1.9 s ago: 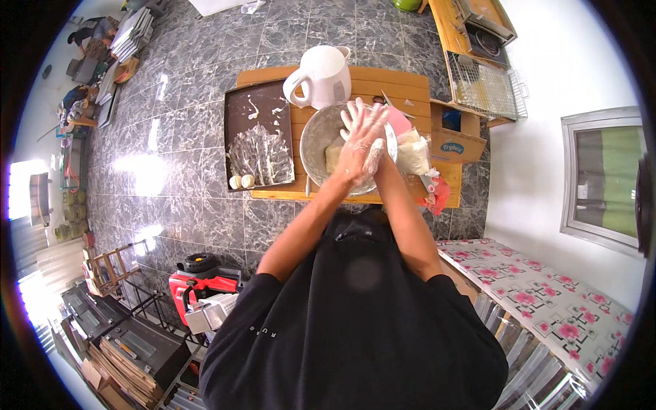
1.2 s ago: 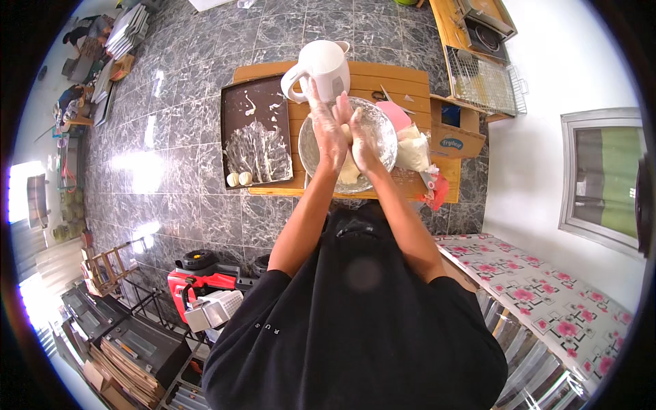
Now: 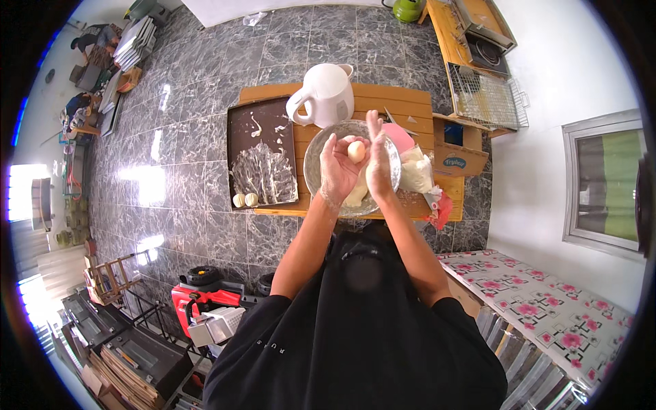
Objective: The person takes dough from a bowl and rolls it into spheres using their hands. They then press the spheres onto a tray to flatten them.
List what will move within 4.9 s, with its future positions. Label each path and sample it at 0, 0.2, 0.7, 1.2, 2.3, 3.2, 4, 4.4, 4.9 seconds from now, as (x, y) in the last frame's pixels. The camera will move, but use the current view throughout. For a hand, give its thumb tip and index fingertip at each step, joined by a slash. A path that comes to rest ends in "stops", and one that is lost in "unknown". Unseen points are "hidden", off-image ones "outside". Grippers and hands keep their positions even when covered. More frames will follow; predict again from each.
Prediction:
small pale dough ball: (356, 151) (343, 154) (356, 150) (347, 155) hidden (333, 163) hidden hidden hidden
left hand: (332, 134)/(353, 134) (334, 133)/(348, 142) (341, 134)/(358, 131) (333, 134)/(351, 137) (355, 153)/(359, 150) (322, 144)/(335, 154) (373, 164)/(375, 145) (364, 146)/(352, 122) (362, 152)/(367, 123)
right hand: (366, 140)/(365, 117) (388, 138)/(369, 128) (369, 140)/(355, 134) (354, 145)/(344, 136) (358, 146)/(336, 146) (380, 145)/(350, 147) (363, 145)/(337, 138) (379, 141)/(350, 127) (395, 130)/(371, 113)

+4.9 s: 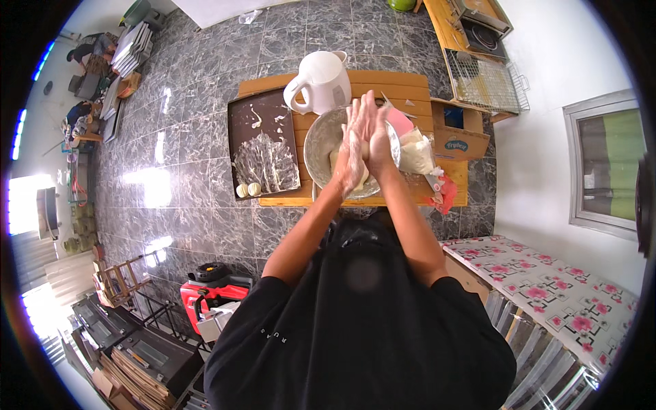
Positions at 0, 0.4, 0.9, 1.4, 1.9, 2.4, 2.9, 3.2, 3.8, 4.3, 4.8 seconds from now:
small pale dough ball: hidden (350, 143) (347, 139) (359, 138) hidden hidden hidden hidden (346, 148) (359, 153) (360, 149)
left hand: (357, 129)/(362, 103) (312, 116)/(334, 96) (309, 115)/(336, 97) (342, 120)/(366, 122) (376, 133)/(377, 110) (335, 125)/(347, 114) (355, 132)/(356, 114) (360, 135)/(359, 119) (332, 130)/(346, 132) (331, 136)/(349, 134) (348, 134)/(362, 117)
right hand: (391, 108)/(367, 95) (370, 114)/(356, 101) (385, 118)/(361, 99) (380, 116)/(354, 107) (367, 121)/(342, 114) (357, 121)/(345, 114) (358, 126)/(331, 125) (353, 129)/(324, 133) (359, 127)/(353, 116) (367, 129)/(343, 127) (381, 125)/(350, 116)

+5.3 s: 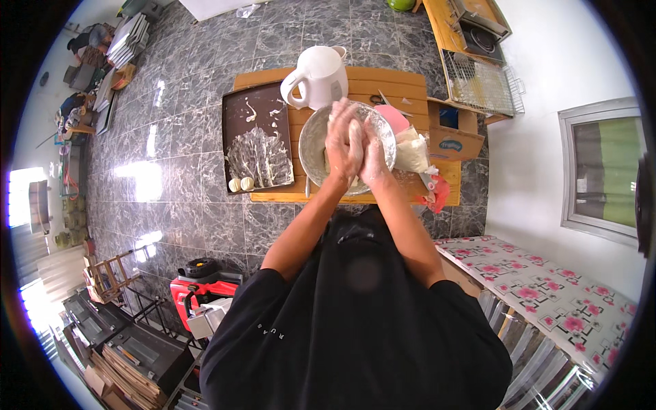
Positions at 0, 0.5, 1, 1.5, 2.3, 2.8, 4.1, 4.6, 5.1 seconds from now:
small pale dough ball: (357, 142) (358, 137) (332, 147) (356, 148) (336, 145) hidden hidden (362, 152) (350, 152)
left hand: (358, 125)/(357, 111) (323, 124)/(334, 112) (322, 125)/(330, 139) (350, 119)/(362, 119) (325, 125)/(339, 135) (373, 134)/(377, 119) (367, 131)/(369, 110) (356, 134)/(371, 141) (356, 127)/(358, 140)
right hand: (371, 117)/(346, 109) (368, 115)/(348, 107) (392, 115)/(373, 107) (361, 126)/(343, 122) (403, 119)/(379, 105) (367, 122)/(339, 115) (370, 125)/(348, 114) (363, 130)/(373, 106) (380, 132)/(352, 135)

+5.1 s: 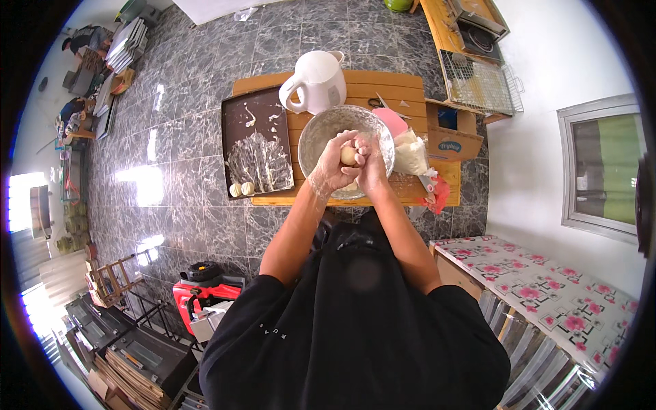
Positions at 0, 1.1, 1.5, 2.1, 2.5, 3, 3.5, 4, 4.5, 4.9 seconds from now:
small pale dough ball: (348, 156) hidden hidden (353, 140) (359, 135) (356, 146) (353, 156) (352, 152) stops
left hand: (354, 131)/(356, 144) (379, 155)/(380, 132) (381, 149)/(368, 128) (348, 121)/(355, 122) (348, 114)/(368, 126) (370, 146)/(377, 135) (331, 130)/(347, 131) (339, 123)/(356, 136) (364, 153)/(362, 153) (361, 153)/(362, 153)
right hand: (378, 135)/(350, 139) (372, 130)/(342, 121) (333, 148)/(336, 127) (370, 123)/(355, 120) (379, 122)/(354, 116) (364, 123)/(332, 122) (379, 126)/(352, 123) (361, 132)/(341, 129) (363, 142)/(337, 138) (361, 143)/(341, 143)

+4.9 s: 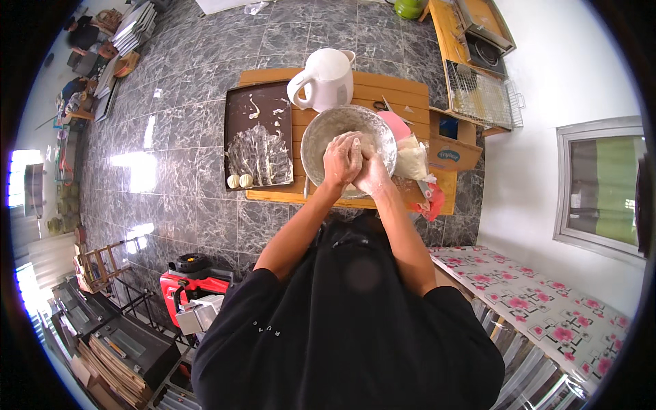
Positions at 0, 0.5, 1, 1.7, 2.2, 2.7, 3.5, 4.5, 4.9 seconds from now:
small pale dough ball: (350, 151) (348, 151) (342, 146) (360, 152) hidden hidden hidden (364, 151) (353, 147)
left hand: (363, 153)/(363, 154) (347, 138)/(356, 137) (334, 132)/(343, 134) (331, 139)/(341, 136) (371, 153)/(371, 151) (383, 183)/(390, 162) (365, 131)/(362, 110) (354, 126)/(359, 111) (345, 123)/(351, 114)
right hand: (362, 144)/(342, 143) (370, 139)/(342, 139) (366, 140)/(361, 141) (368, 132)/(352, 131) (368, 136)/(339, 132) (385, 131)/(348, 124) (387, 124)/(367, 106) (378, 124)/(368, 112) (367, 138)/(354, 116)

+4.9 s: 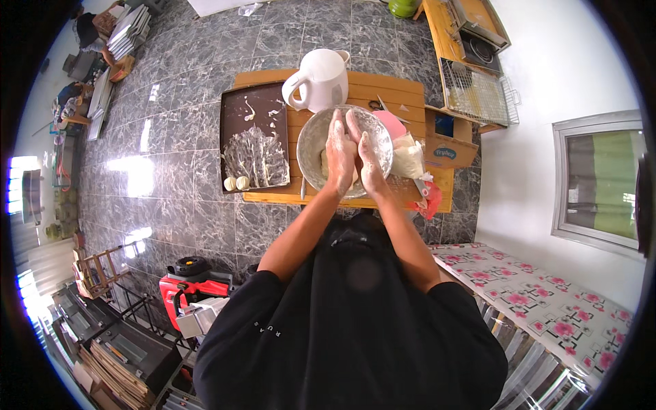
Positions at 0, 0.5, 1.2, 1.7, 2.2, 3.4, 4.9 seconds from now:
left hand: (342, 123)/(349, 113) (334, 127)/(341, 115) (367, 140)/(367, 115) (375, 140)/(374, 116) (374, 140)/(377, 134) (370, 155)/(377, 147) (361, 133)/(363, 123)
right hand: (365, 138)/(351, 116) (366, 132)/(346, 118) (376, 123)/(353, 113) (377, 118)/(349, 107) (388, 124)/(348, 113) (380, 124)/(346, 116) (401, 132)/(359, 119)

